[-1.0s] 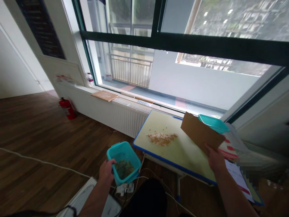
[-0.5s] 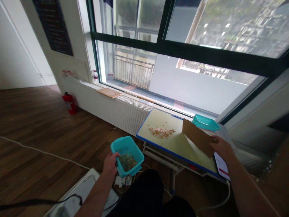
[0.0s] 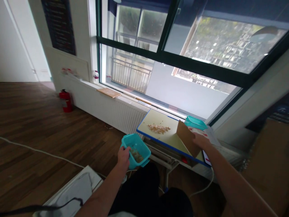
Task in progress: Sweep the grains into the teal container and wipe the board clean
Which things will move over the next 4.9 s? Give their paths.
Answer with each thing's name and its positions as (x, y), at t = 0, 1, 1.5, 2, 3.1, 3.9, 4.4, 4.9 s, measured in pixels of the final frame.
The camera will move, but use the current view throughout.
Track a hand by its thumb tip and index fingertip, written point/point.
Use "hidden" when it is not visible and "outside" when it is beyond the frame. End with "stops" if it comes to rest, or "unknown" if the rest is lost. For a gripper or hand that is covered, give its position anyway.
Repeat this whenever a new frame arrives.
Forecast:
teal plastic container with handles: (136, 151) (151, 150) (129, 147) (133, 130) (132, 134) (132, 138) (135, 143) (139, 144)
brown cardboard piece: (188, 138) (170, 143) (153, 122) (145, 120) (159, 117) (152, 123) (150, 126) (149, 127)
left hand: (130, 148)/(128, 148) (147, 147)/(146, 148) (123, 142)/(121, 143) (129, 126)/(127, 125) (127, 129)/(126, 127) (127, 132)/(125, 130) (129, 137)/(128, 136) unknown
right hand: (193, 139)/(190, 134) (187, 152)/(180, 145) (161, 127)/(158, 117) (154, 128)/(149, 118) (167, 121)/(164, 119) (164, 125)/(159, 124) (162, 125)/(158, 125) (162, 126)/(157, 126)

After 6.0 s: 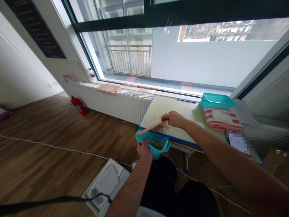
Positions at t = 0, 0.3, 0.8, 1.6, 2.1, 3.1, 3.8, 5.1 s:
teal plastic container with handles: (153, 143) (154, 144) (157, 145) (163, 146) (162, 146) (162, 145) (168, 148) hidden
brown cardboard piece: (152, 127) (152, 129) (155, 131) (156, 133) (148, 112) (159, 122) (165, 128) (172, 134)
pile of grains: (162, 126) (163, 127) (166, 128) (168, 129) (167, 127) (168, 126) (173, 126) (180, 131)
left hand: (147, 141)/(144, 143) (148, 141)/(145, 143) (151, 142)/(148, 145) (156, 144)/(153, 146) (156, 143)/(153, 147) (156, 142)/(153, 146) (162, 145)/(157, 149) unknown
right hand: (169, 121)/(162, 122) (170, 121)/(163, 123) (173, 123)/(166, 125) (174, 122)/(166, 124) (164, 110)/(158, 109) (176, 114)/(169, 114) (182, 119)/(174, 120) (188, 123)/(181, 124)

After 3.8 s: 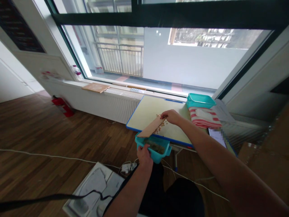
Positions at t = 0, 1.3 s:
brown cardboard piece: (151, 127) (158, 133)
pile of grains: (160, 125) (166, 129)
right hand: (168, 118)/(161, 119) (173, 122)/(167, 123)

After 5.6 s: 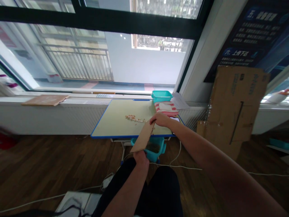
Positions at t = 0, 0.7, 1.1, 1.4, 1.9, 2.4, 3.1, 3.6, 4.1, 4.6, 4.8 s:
teal plastic container with handles: hidden (153, 149) (148, 149) (148, 148) (147, 146) (144, 147) (144, 147) (144, 148) stops
brown cardboard piece: (144, 136) (143, 131) (163, 111) (164, 123) (157, 127) (155, 130) (150, 121) (143, 128) (140, 134) (140, 134) (146, 126)
pile of grains: (138, 120) (139, 120) (143, 123) (143, 123) (142, 123) (140, 122) (138, 123) (136, 121) (135, 121) (128, 117) (128, 117)
right hand: (157, 121)/(150, 123) (160, 117)/(152, 118) (173, 114)/(173, 112) (172, 125)/(172, 124) (166, 133)/(165, 130) (164, 139)/(164, 135) (164, 130)/(162, 125) (159, 131)/(154, 128) (159, 137)/(153, 134) (161, 139)/(154, 136) (162, 129)/(158, 125)

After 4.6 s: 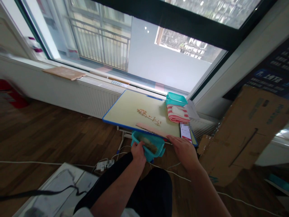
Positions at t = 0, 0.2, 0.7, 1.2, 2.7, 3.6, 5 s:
teal plastic container with handles: (149, 145) (149, 146) (146, 143) (144, 141) (145, 146) (147, 148) (147, 146)
brown cardboard piece: (152, 131) (159, 125) (158, 95) (152, 92) (140, 109) (143, 117) (138, 132)
pile of grains: (149, 117) (149, 117) (149, 117) (149, 117) (152, 115) (156, 121) (153, 121)
left hand: (143, 143)/(139, 145) (143, 142)/(139, 144) (140, 140)/(138, 140) (138, 138)/(136, 140) (139, 144)/(136, 142) (142, 145)/(137, 146) (138, 143)/(135, 144)
right hand: (173, 142)/(166, 137) (176, 133)/(172, 128) (164, 98)/(163, 97) (157, 96)/(158, 94) (157, 112)/(150, 111) (162, 118)/(154, 117) (155, 118)/(148, 120)

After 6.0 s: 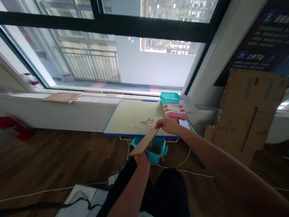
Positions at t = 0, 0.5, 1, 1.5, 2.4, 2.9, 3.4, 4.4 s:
teal plastic container with handles: (152, 149) (150, 150) (144, 150) (145, 150) (155, 151) (155, 150) (155, 150) (150, 146)
brown cardboard piece: (145, 141) (140, 132) (115, 131) (126, 137) (139, 142) (141, 140) (169, 118) (139, 99)
left hand: (143, 146)/(141, 148) (144, 148)/(140, 151) (138, 150)/(135, 153) (139, 150)/(136, 152) (149, 150)/(145, 151) (150, 149)/(146, 151) (149, 149)/(145, 151) (143, 147)/(142, 148)
right hand: (164, 126)/(155, 128) (162, 122)/(154, 122) (132, 124)/(127, 125) (143, 126)/(138, 127) (156, 131)/(151, 131) (160, 129)/(154, 130) (179, 125)/(179, 120) (148, 101)/(146, 101)

